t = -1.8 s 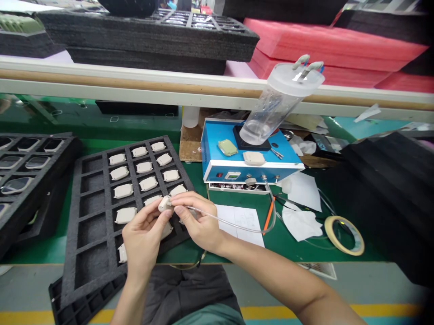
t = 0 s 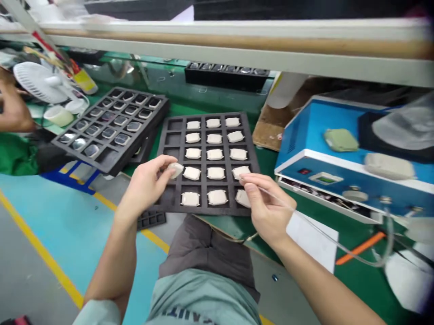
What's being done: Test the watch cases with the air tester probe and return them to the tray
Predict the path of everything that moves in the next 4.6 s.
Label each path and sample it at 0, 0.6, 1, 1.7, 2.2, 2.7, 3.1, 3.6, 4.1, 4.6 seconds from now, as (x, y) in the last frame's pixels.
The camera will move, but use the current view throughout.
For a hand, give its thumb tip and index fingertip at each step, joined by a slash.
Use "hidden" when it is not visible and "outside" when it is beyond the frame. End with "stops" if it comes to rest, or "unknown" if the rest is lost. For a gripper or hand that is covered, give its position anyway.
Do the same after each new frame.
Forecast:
air tester probe with clear tube: (254, 185) (247, 188) (249, 184) (253, 180) (250, 179) (251, 180) (250, 181) (249, 183) (244, 187) (243, 189)
beige watch case: (175, 170) (166, 193) stops
beige watch case: (121, 139) (121, 139) (120, 142) (232, 177) (232, 178) (232, 178) (232, 179) (231, 181) (229, 183) (230, 185)
left hand: (181, 172)/(183, 166) (141, 179)/(151, 177) (121, 145)/(127, 140) (233, 178)/(230, 170) (233, 178)/(232, 170) (234, 178)/(232, 169) (231, 180)/(233, 170) (230, 181)/(232, 171) (229, 185)/(231, 175) (231, 187)/(232, 177)
right hand: (247, 184)/(243, 182) (242, 187)/(240, 186) (246, 183)/(243, 183) (249, 180)/(242, 177) (248, 181)/(241, 177) (247, 181)/(241, 178) (245, 183)/(240, 180) (244, 184)/(238, 181) (241, 187)/(237, 187) (239, 187)/(237, 188)

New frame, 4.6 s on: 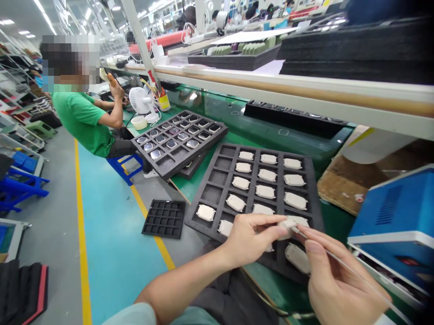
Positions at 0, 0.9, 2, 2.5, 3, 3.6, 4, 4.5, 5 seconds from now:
air tester probe with clear tube: (312, 241) (326, 232) (321, 231) (318, 239) (320, 240) (331, 237) (329, 237) stops
beige watch case: (288, 227) (293, 216) (286, 215) (214, 192) (214, 185) stops
beige watch case: (193, 144) (193, 144) (193, 144) (193, 144) (193, 141) (293, 220) stops
left hand: (293, 231)/(292, 220) (298, 218)/(287, 207) (295, 218)/(288, 208) (217, 187)/(222, 189) (194, 141)/(195, 138) (303, 229)/(303, 218) (299, 229)/(302, 217) stops
right hand: (308, 236)/(301, 236) (319, 227)/(306, 222) (317, 228)/(307, 223) (309, 237)/(302, 233) (315, 235)/(309, 229) (324, 235)/(317, 228) (324, 234)/(317, 229) stops

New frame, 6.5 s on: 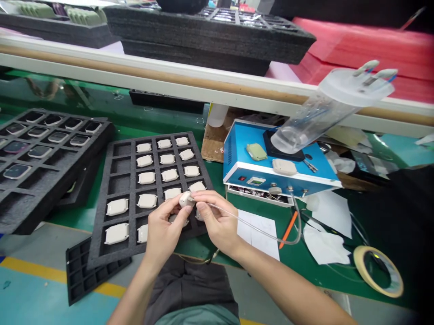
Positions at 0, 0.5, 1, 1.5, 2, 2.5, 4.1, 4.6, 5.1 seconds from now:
beige watch case: (186, 200) (186, 199) (186, 199) (185, 199) (185, 199) (185, 201) (120, 189) stops
beige watch case: (79, 140) (79, 140) (79, 140) (79, 140) (79, 140) (79, 140) hidden hidden (180, 205)

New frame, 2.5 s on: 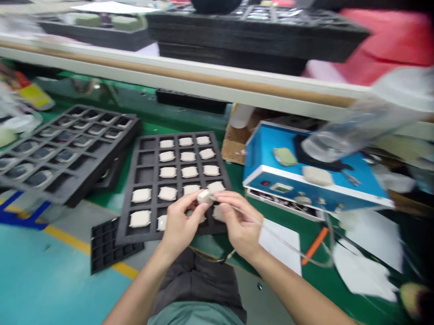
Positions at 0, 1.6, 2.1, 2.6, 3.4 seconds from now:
beige watch case: (205, 197) (143, 178) stops
beige watch case: (113, 133) hidden hidden (195, 201) (205, 197)

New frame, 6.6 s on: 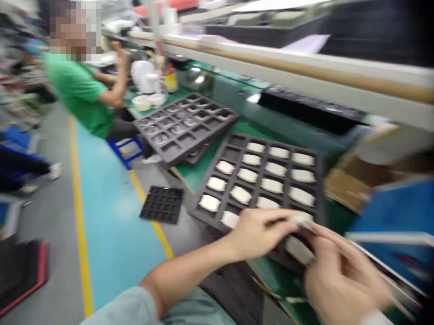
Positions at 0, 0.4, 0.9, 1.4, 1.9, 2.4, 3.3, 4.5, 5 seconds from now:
air tester probe with clear tube: hidden (345, 229) (348, 229) (350, 229) (351, 233) (338, 240) (329, 231) (340, 231) (340, 232)
beige watch case: hidden (300, 208) (301, 207) (301, 206) (308, 211) (234, 150) (235, 144) stops
beige watch case: (221, 114) (221, 114) (221, 114) (221, 114) (221, 114) (221, 114) hidden (292, 211) (292, 212)

